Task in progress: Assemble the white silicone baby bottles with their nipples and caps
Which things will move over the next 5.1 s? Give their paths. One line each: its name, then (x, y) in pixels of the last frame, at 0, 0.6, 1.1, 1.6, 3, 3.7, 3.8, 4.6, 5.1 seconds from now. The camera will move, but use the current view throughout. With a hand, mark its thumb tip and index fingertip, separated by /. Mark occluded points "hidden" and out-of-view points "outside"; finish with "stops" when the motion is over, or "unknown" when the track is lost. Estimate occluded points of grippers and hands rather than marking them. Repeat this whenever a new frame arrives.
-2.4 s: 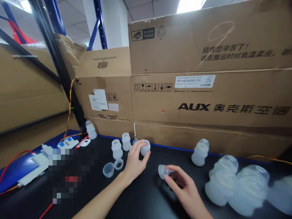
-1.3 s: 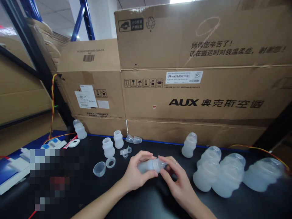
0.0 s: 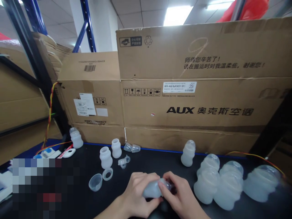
narrow white silicone bottle: (152, 190) (159, 170) (160, 179) (157, 178) (160, 182) (160, 183) (161, 182) (168, 195) (168, 177)
clear nipple with collar: (165, 186) (172, 168) (161, 168) (158, 169) (153, 168) (154, 171) (155, 170) (153, 175) (164, 160)
small clear bottle cap: (136, 148) (136, 148) (136, 148) (137, 148) (153, 165) (154, 167) (156, 167) (149, 171) (164, 157)
left hand: (158, 199)/(161, 180) (142, 164)/(142, 154) (137, 160)/(140, 153) (138, 159)/(143, 154) (154, 175)/(154, 166) (155, 177)/(157, 169) (157, 178)/(159, 169) (152, 172)/(155, 167) (142, 163)/(142, 156)
right hand: (159, 184)/(163, 189) (168, 171)/(176, 158) (161, 179)/(166, 162) (156, 189)/(155, 165) (157, 194)/(153, 169) (155, 192)/(154, 169) (156, 191)/(154, 170) (160, 192)/(158, 193) (162, 177)/(163, 168)

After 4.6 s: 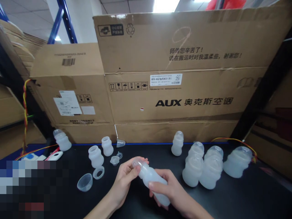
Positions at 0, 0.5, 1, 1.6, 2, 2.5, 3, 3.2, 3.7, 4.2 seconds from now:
narrow white silicone bottle: (156, 185) (157, 168) (163, 161) (164, 159) stops
clear nipple with collar: (142, 168) (154, 153) (164, 151) (166, 150) stops
small clear bottle cap: (138, 165) (153, 150) (164, 150) (166, 148) stops
translucent collar ring: (115, 159) hidden hidden (138, 177) (135, 169) (140, 169) (147, 181) (148, 185) (149, 186) (151, 188)
clear silicone nipple: (115, 163) (115, 163) (115, 163) (115, 163) (131, 169) (154, 178) (151, 180) (151, 183) hidden hidden
left hand: (140, 166)/(145, 160) (132, 158)/(133, 152) (123, 157)/(128, 154) (143, 162)/(145, 159) (142, 175)/(140, 155) (147, 175)/(141, 164) (154, 191)/(150, 169) (153, 191)/(154, 174) (151, 201)/(164, 193) (151, 191)/(158, 174)
right hand: (148, 183)/(147, 185) (151, 169)/(153, 160) (160, 162)/(165, 150) (153, 182)/(145, 171) (152, 190)/(147, 170) (154, 176)/(151, 176) (149, 178)/(154, 174) (149, 181)/(152, 182) (152, 194)/(155, 191) (148, 181)/(150, 181)

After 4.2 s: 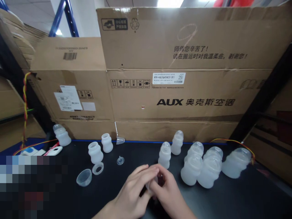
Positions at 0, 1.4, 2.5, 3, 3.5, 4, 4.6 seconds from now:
narrow white silicone bottle: (107, 143) (106, 142) (146, 181) (139, 179) (139, 182) (140, 187) (141, 189)
translucent collar ring: (150, 184) (146, 169) (148, 168) (149, 176) (148, 180) (149, 186) (149, 187)
clear silicone nipple: hidden (150, 166) (151, 165) (155, 173) (154, 177) (156, 186) (156, 189)
left hand: (149, 187)/(157, 171) (110, 143)/(106, 136) (150, 180)/(151, 167) (149, 189)/(153, 177) (146, 197)/(146, 191) (147, 203)/(145, 192) (147, 201)/(145, 190)
right hand: (147, 178)/(149, 177) (146, 174)/(150, 161) (149, 174)/(149, 162) (151, 184)/(148, 170) (149, 190)/(148, 180) (147, 191)/(150, 188) (144, 189)/(155, 194)

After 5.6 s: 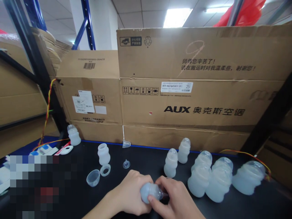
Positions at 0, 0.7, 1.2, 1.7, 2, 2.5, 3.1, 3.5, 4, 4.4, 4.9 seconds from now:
narrow white silicone bottle: (146, 193) (147, 194) (146, 194) (148, 193) (149, 190) (150, 174) (160, 191) (152, 191) (151, 189) (155, 181) (159, 182)
translucent collar ring: (155, 193) (156, 193) (154, 195) (157, 190) (157, 188) (161, 178) (162, 178) (154, 179) (153, 177) (147, 166) (148, 168)
clear silicone nipple: (162, 195) (162, 196) (161, 198) (163, 193) (163, 191) (166, 180) (163, 176) (155, 176) (153, 174) (143, 162) (144, 163)
small clear bottle cap: (126, 144) (126, 144) (126, 144) (126, 144) (126, 144) (126, 144) (126, 144) (126, 144) (129, 149) (137, 150) (145, 162)
left hand: (149, 208)/(148, 196) (149, 206)/(149, 195) (149, 208)/(147, 195) (152, 204)/(151, 193) (151, 199)/(152, 189) (147, 178)/(146, 164) (128, 152)/(127, 146) (130, 153)/(130, 148) (128, 151)/(131, 144) (136, 152)/(142, 150) (149, 170)/(152, 164)
right hand: (150, 198)/(156, 196) (150, 195)/(155, 194) (150, 202)/(150, 195) (151, 194)/(151, 193) (151, 191)/(150, 190) (154, 182)/(157, 174) (160, 186)/(156, 169) (151, 194)/(152, 169) (149, 200)/(147, 178) (150, 187)/(150, 176) (152, 189)/(151, 177)

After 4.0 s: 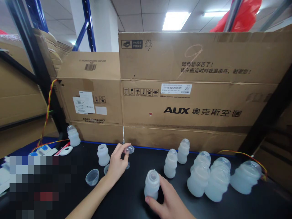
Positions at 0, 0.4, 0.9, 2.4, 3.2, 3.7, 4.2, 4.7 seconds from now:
narrow white silicone bottle: (151, 189) (156, 180) (160, 181) (159, 193) (154, 178) (163, 168) stops
translucent collar ring: (153, 177) (147, 166) (149, 167) (148, 167) (156, 165) (163, 159) stops
clear silicone nipple: (153, 174) (144, 162) (146, 163) (145, 161) (156, 162) (164, 156) stops
small clear bottle cap: (129, 150) (137, 151) (146, 162) (145, 162) (156, 163) (164, 157) stops
clear silicone nipple: (128, 165) (128, 165) (128, 165) (128, 165) (135, 167) (139, 168) (147, 192) (145, 192)
left hand: (128, 151)/(131, 145) (136, 152)/(143, 151) (150, 170)/(152, 164) (146, 172)/(150, 191) (131, 162)/(136, 158) (141, 168)/(144, 159) (152, 186)/(153, 175) (129, 157)/(126, 155)
right hand: (150, 200)/(147, 179) (150, 187)/(150, 177) (152, 189)/(151, 177) (159, 179)/(149, 190) (154, 185)/(154, 170) (159, 179)/(165, 190) (153, 195)/(147, 193) (150, 192)/(148, 195)

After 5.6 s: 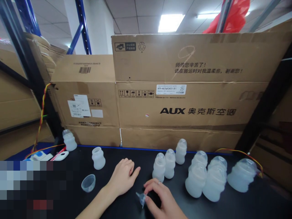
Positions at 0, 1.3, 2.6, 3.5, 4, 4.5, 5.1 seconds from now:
wide white silicone bottle: (98, 158) (98, 158) (98, 158) (112, 160) (118, 161) (133, 169) (140, 191)
wide translucent collar ring: hidden (136, 171) (156, 200) hidden hidden (148, 193) (148, 192)
clear silicone nipple: (141, 198) (143, 198) (151, 198) hidden hidden (150, 190) (151, 193)
left hand: (139, 168)/(131, 178) (142, 174)/(143, 169) outside/(158, 195) (112, 147)/(111, 142) (123, 157)/(120, 145) (140, 177)/(138, 171) (141, 201)/(140, 192)
right hand: (147, 199)/(145, 199) (149, 198)/(146, 198) (146, 203)/(159, 193) unknown

